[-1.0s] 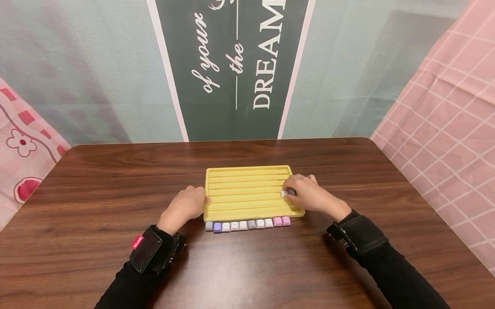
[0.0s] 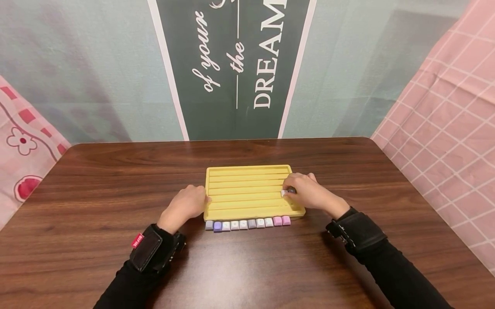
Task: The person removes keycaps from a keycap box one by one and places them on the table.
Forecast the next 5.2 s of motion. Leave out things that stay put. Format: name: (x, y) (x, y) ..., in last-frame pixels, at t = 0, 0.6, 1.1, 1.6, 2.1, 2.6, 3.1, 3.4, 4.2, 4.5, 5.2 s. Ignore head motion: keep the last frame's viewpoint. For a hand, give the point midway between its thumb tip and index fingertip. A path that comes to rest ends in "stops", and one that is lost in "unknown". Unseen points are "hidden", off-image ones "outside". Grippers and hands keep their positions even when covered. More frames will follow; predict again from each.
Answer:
white keycap: (284, 193) (284, 192) (285, 191) (287, 194) (289, 198) (291, 206) (292, 212) (294, 214) (295, 219) stops
right hand: (289, 196) (289, 195) (290, 194) (293, 197) (295, 202) (297, 211) (299, 217) (301, 219) (302, 224) stops

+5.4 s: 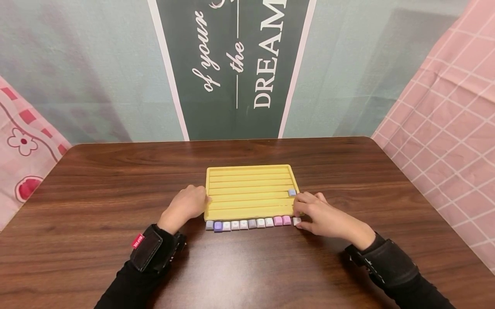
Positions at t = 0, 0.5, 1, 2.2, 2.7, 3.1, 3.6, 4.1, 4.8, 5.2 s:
right hand: (303, 226) (301, 224) (301, 224) (300, 224) (300, 224) (300, 219) (301, 208) (301, 198) stops

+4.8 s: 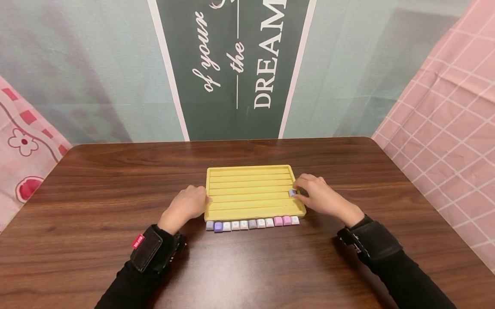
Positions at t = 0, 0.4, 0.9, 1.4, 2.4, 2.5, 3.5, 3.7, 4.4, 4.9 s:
blue-gray keycap: (292, 193) (292, 193) (292, 192) (292, 193) (296, 195) (296, 196) (301, 207) (302, 209) (303, 220) (303, 221)
right hand: (300, 196) (299, 195) (298, 195) (297, 195) (302, 199) (302, 200) (307, 212) (308, 213) (309, 224) (309, 227)

